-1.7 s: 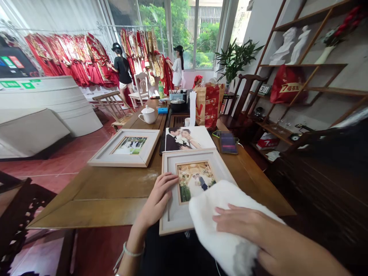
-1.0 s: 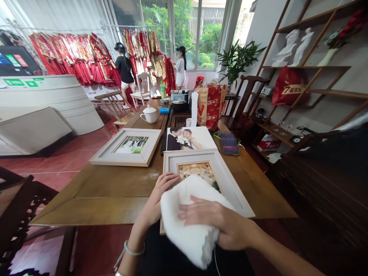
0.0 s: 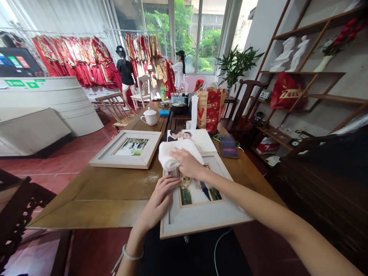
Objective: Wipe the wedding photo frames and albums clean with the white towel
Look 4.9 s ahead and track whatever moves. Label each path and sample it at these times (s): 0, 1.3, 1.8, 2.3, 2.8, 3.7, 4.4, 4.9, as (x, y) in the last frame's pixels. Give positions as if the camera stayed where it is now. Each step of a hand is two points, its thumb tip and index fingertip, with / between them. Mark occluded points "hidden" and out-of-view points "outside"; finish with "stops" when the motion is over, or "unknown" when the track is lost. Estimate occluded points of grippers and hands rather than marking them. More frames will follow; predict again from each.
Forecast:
white towel: (178, 154) (220, 176) (205, 220) (218, 168) (236, 198) (242, 225) (245, 223) (208, 206)
right hand: (184, 165)/(170, 158) (226, 193)/(204, 183) (223, 239)/(194, 231) (222, 183)/(203, 175) (249, 211)/(220, 205) (259, 243)/(221, 233) (265, 241)/(223, 226) (221, 227)/(192, 216)

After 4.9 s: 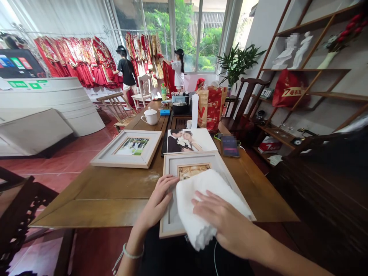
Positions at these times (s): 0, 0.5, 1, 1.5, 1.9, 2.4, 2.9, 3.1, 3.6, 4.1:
white towel: (208, 205) (194, 223) (207, 166) (182, 159) (217, 156) (204, 166) (218, 157) (209, 168) (221, 158) (178, 154)
right hand: (222, 228)/(192, 216) (209, 243)/(183, 239) (217, 179)/(198, 173) (185, 170)/(171, 168) (219, 162)/(205, 158) (211, 177)/(194, 174) (218, 168)/(203, 163) (215, 180)/(196, 176) (225, 167)/(208, 160) (185, 165)/(171, 159)

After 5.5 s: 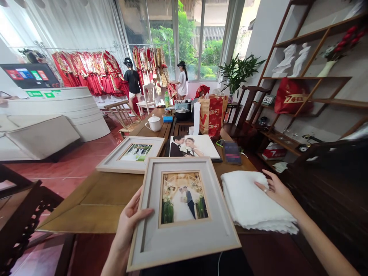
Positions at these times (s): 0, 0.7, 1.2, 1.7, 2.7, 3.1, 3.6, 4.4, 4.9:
light wooden frame with golden wedding photo: (183, 198) (146, 173) (131, 149) (132, 150) (133, 151) stops
left hand: (154, 207)/(146, 185) (122, 171)/(120, 174) (114, 145)/(111, 145) (116, 147)/(112, 151) unknown
right hand: (256, 180)/(259, 171) (178, 188)/(176, 179) (144, 163)/(149, 160) (141, 175)/(153, 156) (143, 173)/(151, 160) (144, 171)/(152, 157) (145, 171)/(154, 157) (155, 174)/(158, 160) (214, 146)/(215, 144)

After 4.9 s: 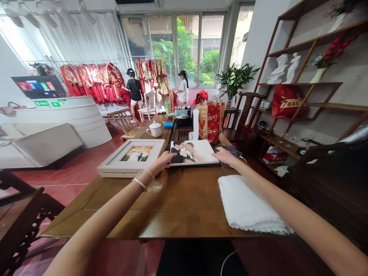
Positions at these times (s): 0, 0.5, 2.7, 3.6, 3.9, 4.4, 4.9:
white towel: (251, 204) (251, 204) hidden (238, 201) (238, 201) (239, 201) (281, 182)
white wedding album with couple portrait: (194, 152) (194, 152) (202, 198) stops
left hand: (176, 153)/(175, 153) (179, 150)/(179, 151) (177, 206)/(171, 204) (180, 193)/(182, 186) (183, 199)/(183, 183) (179, 198)/(182, 185) (183, 204)/(182, 184)

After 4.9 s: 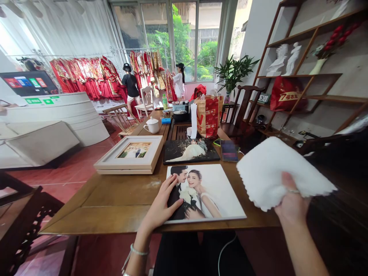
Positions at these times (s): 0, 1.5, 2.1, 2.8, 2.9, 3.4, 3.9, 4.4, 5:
white towel: (279, 173) (222, 182) (229, 218) (213, 205) (216, 221) (203, 180) (218, 205) (218, 223) (180, 168)
right hand: (277, 175)/(282, 167) (227, 201)/(204, 181) (235, 243)/(204, 212) (220, 233)/(189, 201) (231, 253)/(193, 216) (196, 196)/(185, 175) (217, 232)/(191, 201) (221, 249)/(192, 222) (178, 181)/(164, 171)

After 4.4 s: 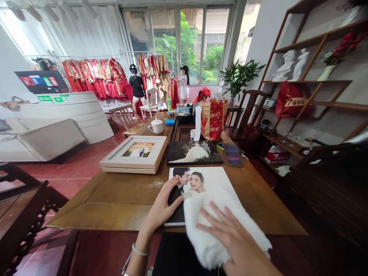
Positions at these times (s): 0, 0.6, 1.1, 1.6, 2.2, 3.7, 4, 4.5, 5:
white towel: (221, 227) (184, 169) (222, 177) (230, 211) (217, 176) (234, 200) (215, 171) (230, 224) (210, 176)
right hand: (225, 253)/(195, 224) (182, 182)/(169, 171) (217, 189)/(203, 171) (237, 239)/(204, 207) (220, 195)/(198, 175) (241, 218)/(217, 201) (220, 186)/(201, 170) (249, 241)/(217, 226) (213, 194)/(193, 175)

